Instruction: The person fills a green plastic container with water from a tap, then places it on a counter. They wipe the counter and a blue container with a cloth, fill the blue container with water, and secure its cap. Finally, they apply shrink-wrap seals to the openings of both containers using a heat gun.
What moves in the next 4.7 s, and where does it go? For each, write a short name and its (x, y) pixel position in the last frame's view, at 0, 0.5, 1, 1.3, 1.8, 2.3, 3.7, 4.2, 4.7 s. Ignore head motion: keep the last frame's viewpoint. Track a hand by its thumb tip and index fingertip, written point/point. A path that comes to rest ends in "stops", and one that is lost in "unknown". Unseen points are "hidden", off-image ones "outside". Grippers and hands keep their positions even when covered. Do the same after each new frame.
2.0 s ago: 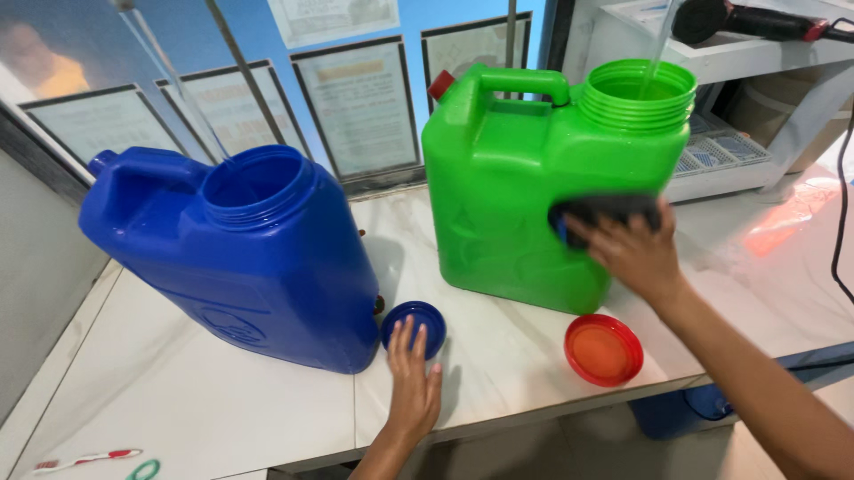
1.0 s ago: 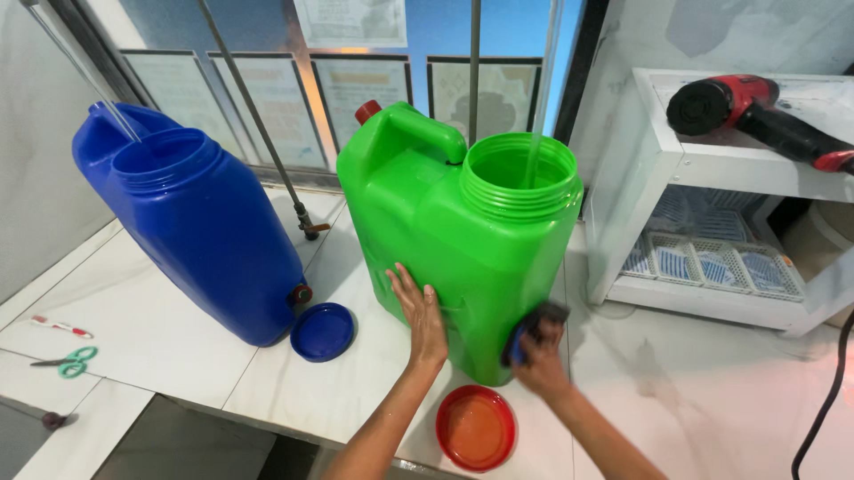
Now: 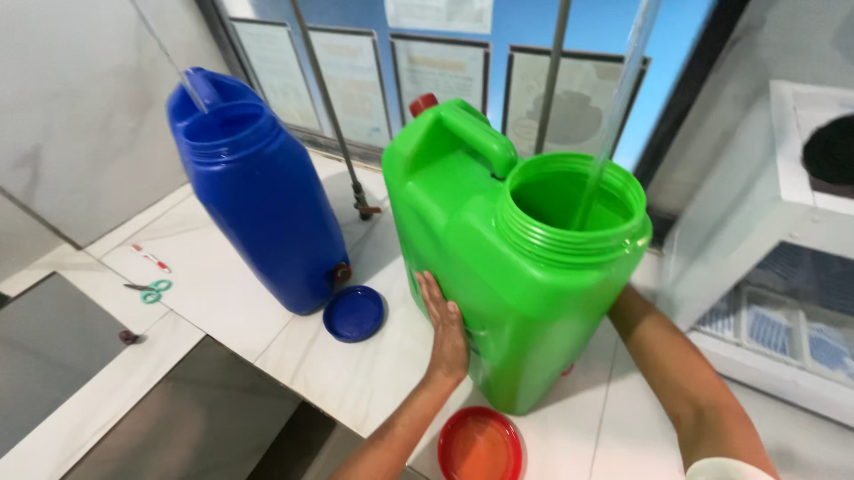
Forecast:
black and blue cloth: (616, 349) (637, 337) (587, 407) (638, 465) (288, 403) outside (337, 368) (218, 292) (215, 324)
large red lid: (480, 448) (480, 448) (484, 460) (457, 443) outside (377, 448) hidden hidden hidden
large blue lid: (355, 313) (355, 313) (355, 313) (355, 313) (355, 313) (355, 313) (310, 342) (34, 393) (76, 363)
left hand: (450, 306)/(427, 275) (468, 349)/(439, 307) outside/(474, 416) outside/(430, 399) outside/(170, 458) outside/(360, 395) (312, 370)/(274, 319) (36, 410)/outside (36, 381)/(16, 378)
right hand: (556, 224)/(552, 223) (632, 325)/(627, 329) (582, 429)/(578, 392) (602, 475)/(621, 438) (313, 426)/(312, 388) outside (352, 395)/(361, 361) (234, 311)/(244, 287) (248, 357)/(244, 337)

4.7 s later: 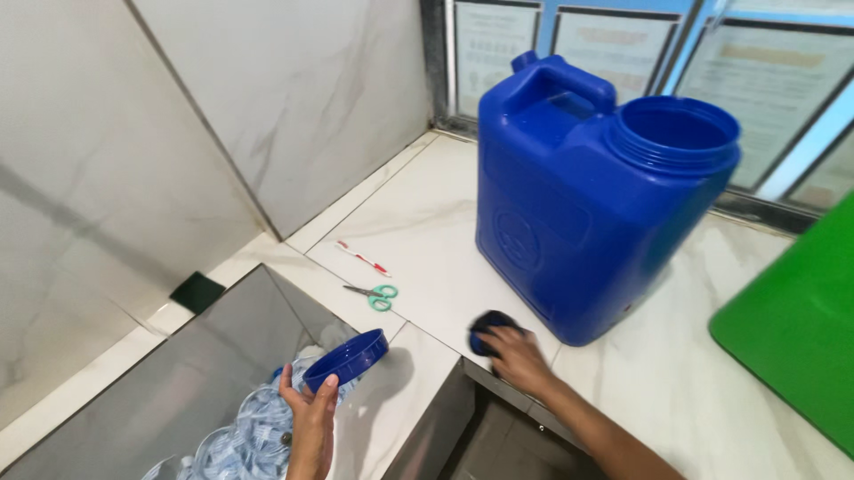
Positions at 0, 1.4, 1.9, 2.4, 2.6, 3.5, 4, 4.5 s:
black and blue cloth: (494, 332) (676, 343) (694, 349) (683, 326) (678, 317) (381, 378) (402, 394) (402, 394)
large blue lid: (346, 361) (482, 294) (474, 303) (473, 345) (456, 341) (200, 475) (450, 372) (632, 378)
left hand: (329, 382)/(289, 371) (449, 285)/(468, 296) (441, 297)/(463, 307) (430, 332)/(464, 329) (415, 335)/(450, 333) outside/(210, 443) (400, 362)/(435, 343) (639, 390)/(596, 347)
right hand: (493, 366)/(482, 342) (630, 190)/(619, 180) (661, 365)/(673, 335) (627, 273)/(632, 247) (644, 333)/(653, 307) (374, 406)/(379, 364) (609, 348)/(601, 348) (633, 206)/(634, 194)

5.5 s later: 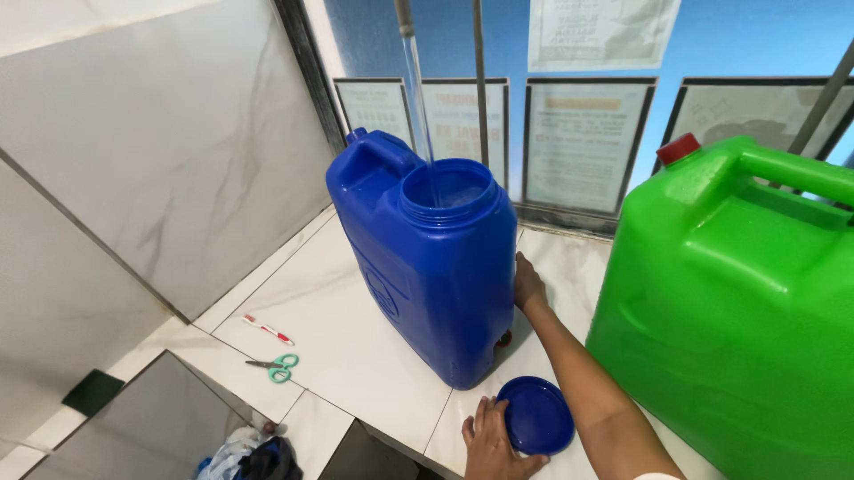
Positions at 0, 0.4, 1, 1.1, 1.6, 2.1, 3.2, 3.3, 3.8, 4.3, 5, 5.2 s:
large blue lid: (535, 415) (486, 424) (353, 347) (351, 349) (339, 230) (396, 182) (340, 206) (352, 198) (360, 197) (360, 196) (388, 173) (459, 175)
left hand: (543, 463)/(501, 403) (501, 438)/(448, 391) (290, 359)/(343, 328) (285, 361)/(341, 329) (318, 217)/(325, 200) (410, 174)/(361, 152) (308, 191)/(328, 180) (326, 181)/(330, 173) (347, 179)/(336, 173) (348, 180)/(335, 173) (420, 186)/(377, 152) (484, 211)/(461, 167)
right hand: (499, 273)/(514, 252) (492, 261)/(493, 254) (475, 251)/(469, 241) (474, 252)/(468, 242) (473, 252)/(466, 238) (474, 251)/(469, 232) (494, 261)/(495, 261) (489, 259)/(488, 257) (479, 259)/(477, 252) (511, 282)/(511, 262) (528, 172)/(524, 162) (485, 134)/(459, 135)

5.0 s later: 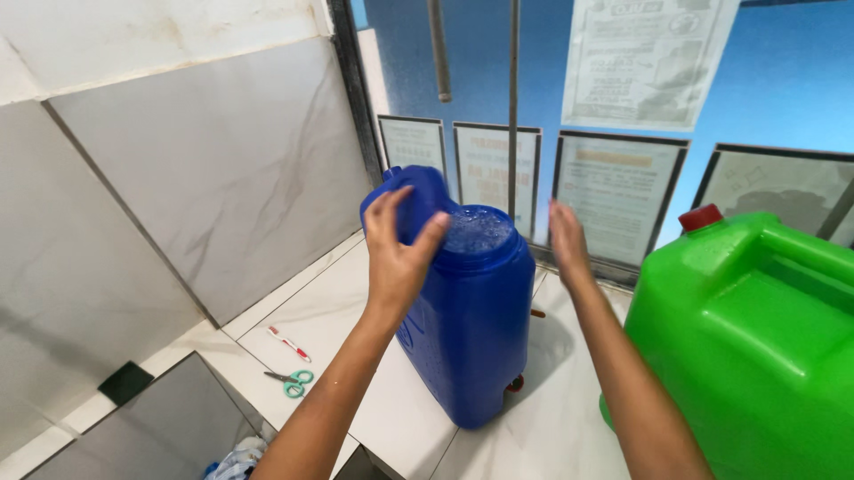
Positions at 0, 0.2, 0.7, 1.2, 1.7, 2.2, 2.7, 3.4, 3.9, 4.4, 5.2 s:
large blue lid: (419, 205) (482, 212) (464, 225) (475, 233) (483, 238) (481, 226) (480, 219) (477, 237) (473, 244) (451, 250) (506, 289)
left hand: (445, 220)/(412, 187) (501, 246)/(485, 205) (438, 215)/(446, 197) (432, 210)/(397, 202) (462, 233)/(424, 207) (504, 243)/(482, 217) (507, 241)/(487, 214) (499, 265)/(488, 227) (495, 276)/(482, 228) (442, 227)/(443, 225) (630, 421)/(641, 386)
right hand: (551, 213)/(548, 204) (510, 177)/(487, 176) (503, 209)/(496, 207) (503, 196)/(502, 206) (493, 200)/(479, 206) (487, 203)/(471, 196) (491, 204)/(472, 196) (506, 220)/(494, 212) (492, 217)/(470, 212) (476, 212)/(456, 209) outside

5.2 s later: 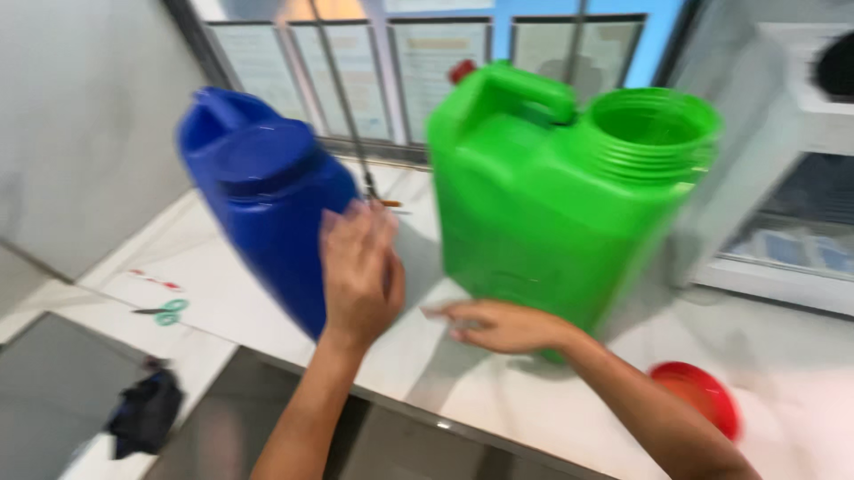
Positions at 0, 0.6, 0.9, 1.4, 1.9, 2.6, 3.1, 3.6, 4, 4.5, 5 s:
blue-printed shrink-wrap seal: hidden hidden hidden (621, 303) (419, 362) (397, 328) (390, 304) (361, 314) (373, 307) (393, 292) (393, 292)
blue-printed shrink-wrap seal: hidden hidden hidden hidden hidden hidden hidden hidden (852, 251) (425, 345) (207, 357)
left hand: (389, 254)/(386, 222) (649, 345)/(658, 334) (620, 343)/(624, 333) (584, 354)/(580, 347) (413, 368)/(406, 364) (391, 335)/(391, 340) (401, 313)/(401, 304) (390, 324)/(386, 318) (412, 322)/(399, 312) (415, 376)/(412, 361) (193, 367)/(197, 367)
right hand: (460, 329)/(445, 311) (736, 260)/(745, 251) (737, 248)/(742, 243) (654, 326)/(647, 305) (432, 362)/(423, 341) (431, 338)/(426, 341) (577, 363)/(564, 363) (813, 268)/(805, 255) (830, 257)/(835, 260) (442, 356)/(435, 347) (214, 355)/(214, 362)

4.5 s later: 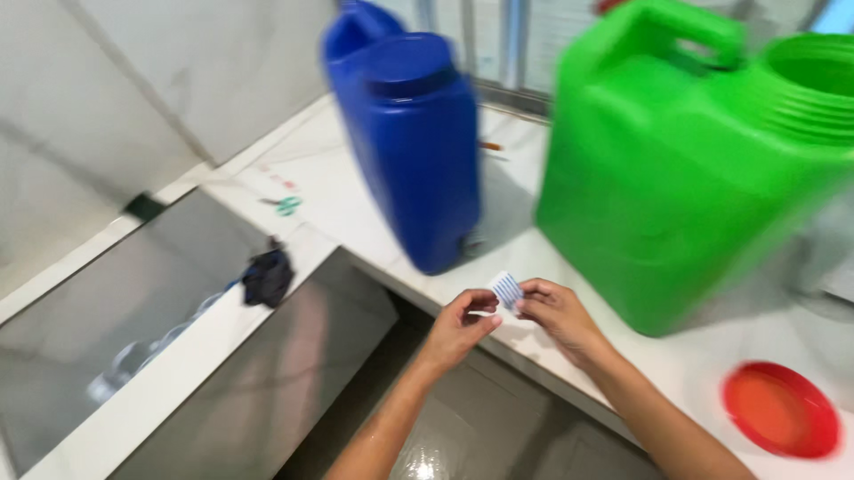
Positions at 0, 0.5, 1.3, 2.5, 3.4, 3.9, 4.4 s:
large blue lid: (407, 63) (407, 63) (402, 61) (451, 39) stops
blue plastic water container: (407, 140) (407, 140) (400, 129) (408, 116) (432, 122) stops
blue-printed shrink-wrap seal: (471, 247) (471, 247) (471, 247) (471, 247) (471, 247) (471, 247) (488, 222)
blue-printed shrink-wrap seal: (506, 289) (317, 246) (338, 24) (395, 7) outside stops
left hand: (491, 312)/(490, 299) (308, 250)/(310, 252) (329, 18)/(332, 24) (387, 2)/outside (515, 164)/(519, 135) (523, 251)/(524, 229) (486, 247)/(479, 239)
right hand: (521, 302)/(515, 292) (325, 245)/(323, 251) (379, 88)/(387, 52) (446, 64)/(459, 47) outside outside unknown

